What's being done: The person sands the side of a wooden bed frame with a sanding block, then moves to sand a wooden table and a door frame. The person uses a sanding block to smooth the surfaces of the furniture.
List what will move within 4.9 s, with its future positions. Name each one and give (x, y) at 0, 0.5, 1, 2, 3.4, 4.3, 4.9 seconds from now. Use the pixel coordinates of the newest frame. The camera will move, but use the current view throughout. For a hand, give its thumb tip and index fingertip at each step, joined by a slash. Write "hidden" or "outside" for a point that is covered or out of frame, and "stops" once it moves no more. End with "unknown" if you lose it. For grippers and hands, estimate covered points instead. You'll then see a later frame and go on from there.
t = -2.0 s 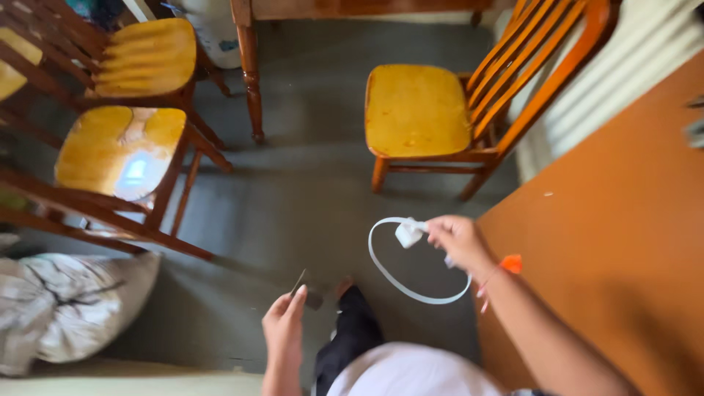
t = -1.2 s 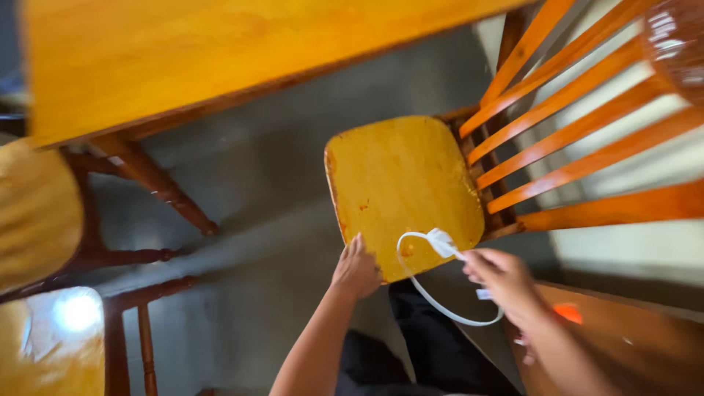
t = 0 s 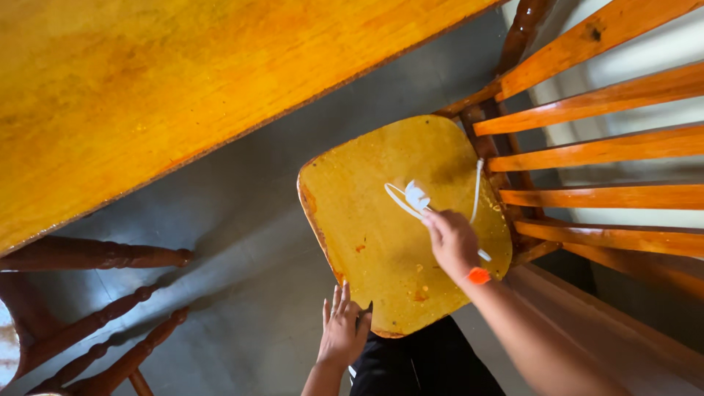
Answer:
white charger with cable: (418, 198) (399, 237) (388, 245) stops
folded dark sandpaper piece: (368, 309) (355, 320) (285, 332) (62, 256) (14, 262) (27, 329) outside
left hand: (368, 316)/(360, 313) (357, 331)/(349, 322) (284, 335)/(271, 323) (38, 278)/(57, 261) outside/(9, 264) (5, 338)/(24, 330) outside
right hand: (428, 221)/(425, 212) (402, 277)/(400, 268) (326, 192)/(314, 167) (187, 185)/(164, 134) (216, 168)/(225, 159) (48, 269)/outside outside

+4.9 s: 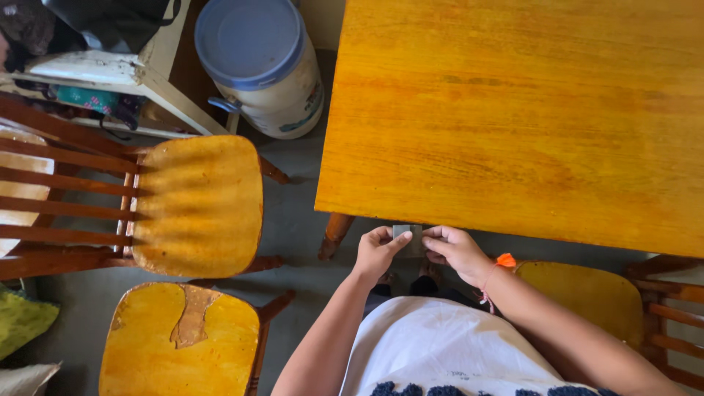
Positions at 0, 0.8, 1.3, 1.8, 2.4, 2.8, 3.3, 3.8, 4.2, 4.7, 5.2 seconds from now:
folded dark sandpaper piece: (407, 240) (451, 221) (467, 228) (493, 258) (529, 306) (558, 338) outside outside outside outside outside
left hand: (409, 235)/(403, 241) (382, 214)/(350, 183) (406, 217)/(388, 181) (442, 231)/(432, 192) (477, 241)/(478, 192) (501, 225)/(495, 190) (581, 357)/(579, 348) outside outside outside outside
right hand: (426, 239)/(420, 238) (466, 225)/(462, 230) (481, 233)/(476, 237) (506, 267)/(499, 269) (542, 319)/(532, 321) (570, 352)/(561, 353) outside outside outside outside outside

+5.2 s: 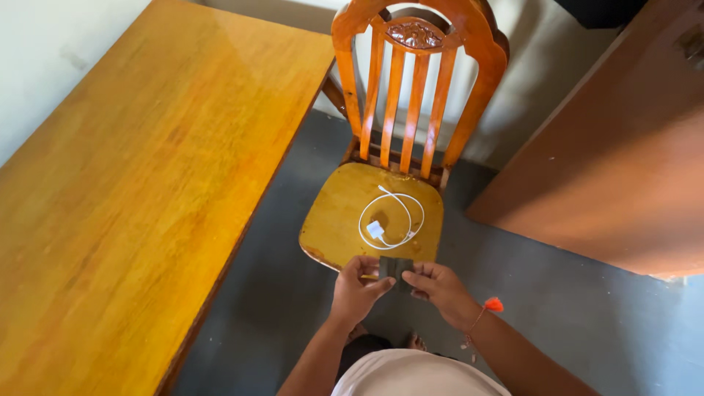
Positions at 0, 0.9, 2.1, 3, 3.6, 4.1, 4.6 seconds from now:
folded dark sandpaper piece: (395, 272) (362, 327) outside (590, 372) (590, 343) (653, 389) outside
left hand: (392, 282)/(379, 265) (373, 345)/(350, 341) outside (605, 380)/(588, 378) (585, 339)/(571, 351) (647, 395)/outside outside
right hand: (408, 274)/(406, 276) (372, 317)/(374, 320) outside (609, 356)/(573, 377) (618, 336)/(599, 362) (674, 373)/outside outside

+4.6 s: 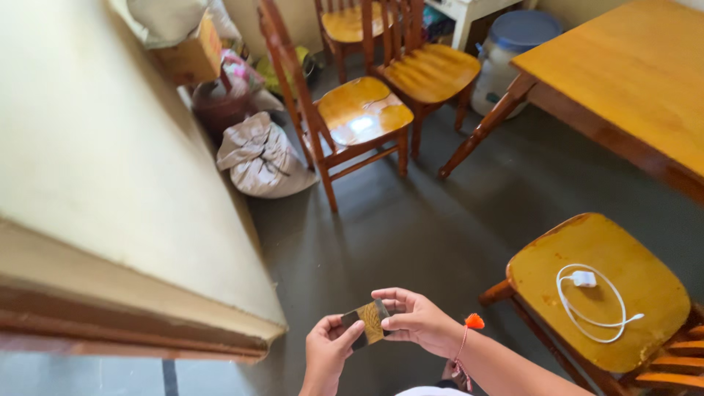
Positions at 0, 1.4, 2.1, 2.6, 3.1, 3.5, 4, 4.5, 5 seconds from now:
folded dark sandpaper piece: (367, 323) (243, 335) (138, 386) (54, 343) (49, 312) (68, 299) outside outside outside
left hand: (358, 324)/(351, 321) (246, 340)/(244, 348) outside/(148, 388) outside outside outside outside outside outside
right hand: (386, 322)/(373, 296) (245, 322)/(230, 312) (160, 378)/(131, 385) (73, 346)/(49, 340) (69, 316)/(44, 307) (84, 307)/(62, 296) (6, 329)/outside outside outside

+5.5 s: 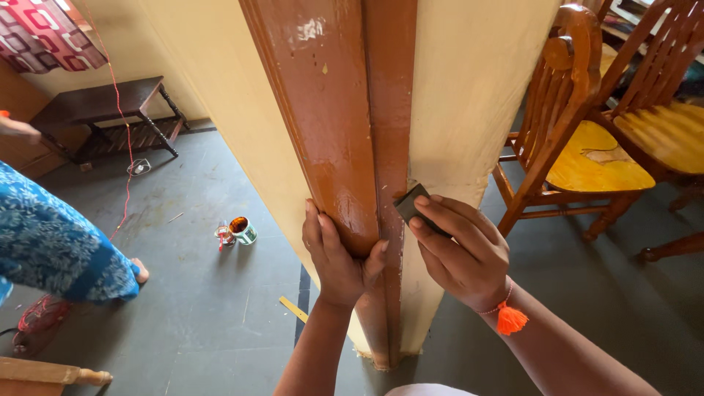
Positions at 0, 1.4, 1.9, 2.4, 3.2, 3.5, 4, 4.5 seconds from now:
folded dark sandpaper piece: (417, 207) (409, 215) (409, 261) (450, 292) (433, 236) (396, 260) (400, 260) (422, 222)
right hand: (416, 222)/(418, 219) (419, 241)/(414, 230) (409, 279)/(401, 263) (459, 288)/(454, 282) (433, 254)/(446, 239) (399, 263)/(410, 263) (400, 260)/(421, 259) (420, 240)/(443, 248)

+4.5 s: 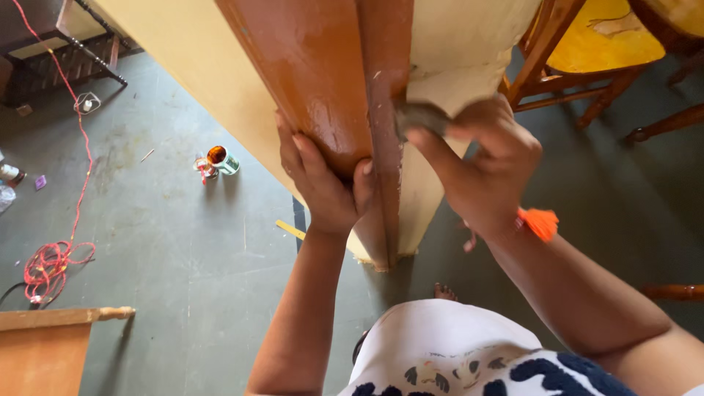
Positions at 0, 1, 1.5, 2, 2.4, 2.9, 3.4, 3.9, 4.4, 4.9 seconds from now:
folded dark sandpaper piece: (421, 119) (396, 178) (404, 174) (406, 78) (423, 209) (437, 230) (440, 212) stops
left hand: (366, 159)/(297, 132) (364, 163)/(294, 137) (362, 161)/(293, 136) (363, 160)/(296, 135) (361, 160)/(300, 134) (372, 206)/(348, 176) (432, 137)/(386, 88) (432, 130)/(368, 90) (433, 132)/(369, 88) (430, 147)/(370, 103)
right hand: (420, 143)/(449, 149) (398, 179)/(422, 174) (400, 182)/(423, 177) (405, 96)/(438, 117) (428, 219)/(443, 220) (434, 242)/(444, 234) (442, 221)/(449, 212) stops

